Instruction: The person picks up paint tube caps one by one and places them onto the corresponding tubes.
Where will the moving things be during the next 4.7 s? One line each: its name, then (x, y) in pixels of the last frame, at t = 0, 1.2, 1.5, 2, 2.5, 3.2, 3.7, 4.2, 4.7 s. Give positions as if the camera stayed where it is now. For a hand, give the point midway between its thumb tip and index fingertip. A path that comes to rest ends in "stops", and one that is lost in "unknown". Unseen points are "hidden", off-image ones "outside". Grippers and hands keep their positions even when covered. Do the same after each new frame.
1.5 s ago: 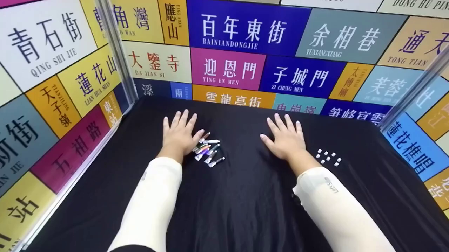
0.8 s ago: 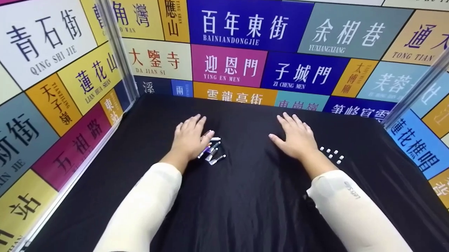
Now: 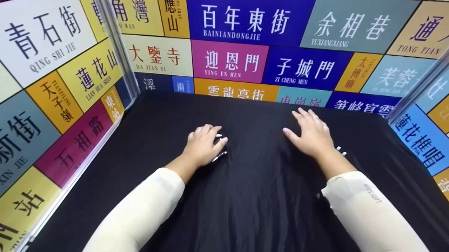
black paint tube: (220, 156) (220, 156) (221, 154) (222, 156) (224, 154) (229, 147) (230, 146) (232, 141) (233, 137)
white tube cap: (344, 153) (344, 153) (344, 153) (344, 153) (344, 153) (344, 153) (344, 154) (345, 152) (340, 139)
left hand: (228, 130) (225, 152) (225, 155) (225, 156) (226, 155) (232, 147) (234, 147) (236, 142) (238, 137)
right hand: (291, 117) (321, 119) (329, 119) (346, 124) (348, 135) (349, 146) (347, 150) (347, 148) (343, 135)

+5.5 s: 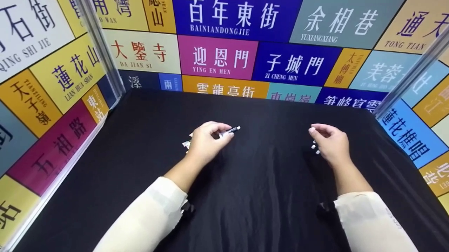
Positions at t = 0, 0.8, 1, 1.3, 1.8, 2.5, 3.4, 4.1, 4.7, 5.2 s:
black paint tube: (231, 131) (238, 130) (238, 128) (241, 128) (245, 127) (246, 128) (250, 131) (253, 133) stops
white tube cap: (311, 130) (295, 125) (294, 124) (289, 121) (286, 119) (285, 120) (276, 126) (267, 131) stops
left hand: (236, 129) (244, 127) (243, 126) (247, 125) (251, 125) (252, 126) (256, 128) (260, 131) stops
right hand: (314, 124) (298, 121) (298, 119) (291, 116) (288, 115) (288, 117) (279, 123) (271, 129) (270, 131) (273, 127)

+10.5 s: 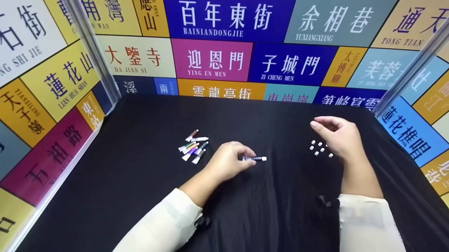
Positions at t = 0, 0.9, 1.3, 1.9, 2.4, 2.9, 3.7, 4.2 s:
black paint tube: (253, 159) (256, 172) (256, 174) (258, 176) (254, 175) stops
white tube cap: (264, 159) (266, 173) stops
white tube cap: (330, 155) (330, 155) (330, 155) (332, 156) (332, 156) (331, 153) (324, 144) (322, 138)
left hand: (259, 157) (261, 170) (260, 172) (260, 172) (250, 159) (230, 150) (214, 146) (208, 151)
right hand: (317, 119) (330, 141) (330, 146) (332, 152) (332, 152) (330, 149) (325, 139) (321, 133)

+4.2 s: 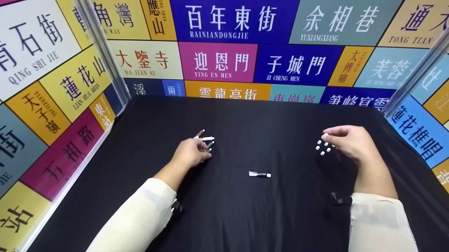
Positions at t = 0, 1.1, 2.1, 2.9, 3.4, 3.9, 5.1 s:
brown paint tube: (208, 150) (212, 150) (233, 140) (238, 137) (242, 137) (243, 135) (253, 138)
white tube cap: (325, 137) (321, 133) (309, 129) (306, 131) (303, 131) (301, 133) (293, 136)
left hand: (214, 150) (215, 151) (238, 140) (245, 136) (250, 134) (251, 133) (262, 135)
right hand: (326, 132) (323, 128) (311, 126) (308, 128) (306, 128) (303, 131) (294, 134)

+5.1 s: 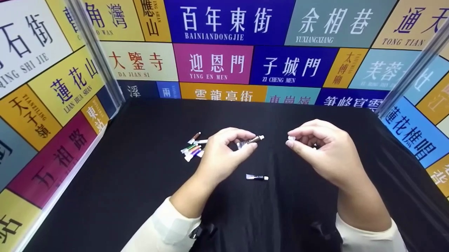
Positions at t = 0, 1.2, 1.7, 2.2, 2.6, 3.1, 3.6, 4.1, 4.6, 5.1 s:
brown paint tube: (250, 141) (258, 145) (259, 147) stops
white tube cap: (291, 139) (281, 141) (275, 144) stops
left hand: (260, 138) (267, 142) (268, 144) stops
right hand: (292, 137) (284, 138) (279, 141) (277, 142) (277, 142) (280, 139) (279, 143) (278, 142) (281, 137) (279, 144)

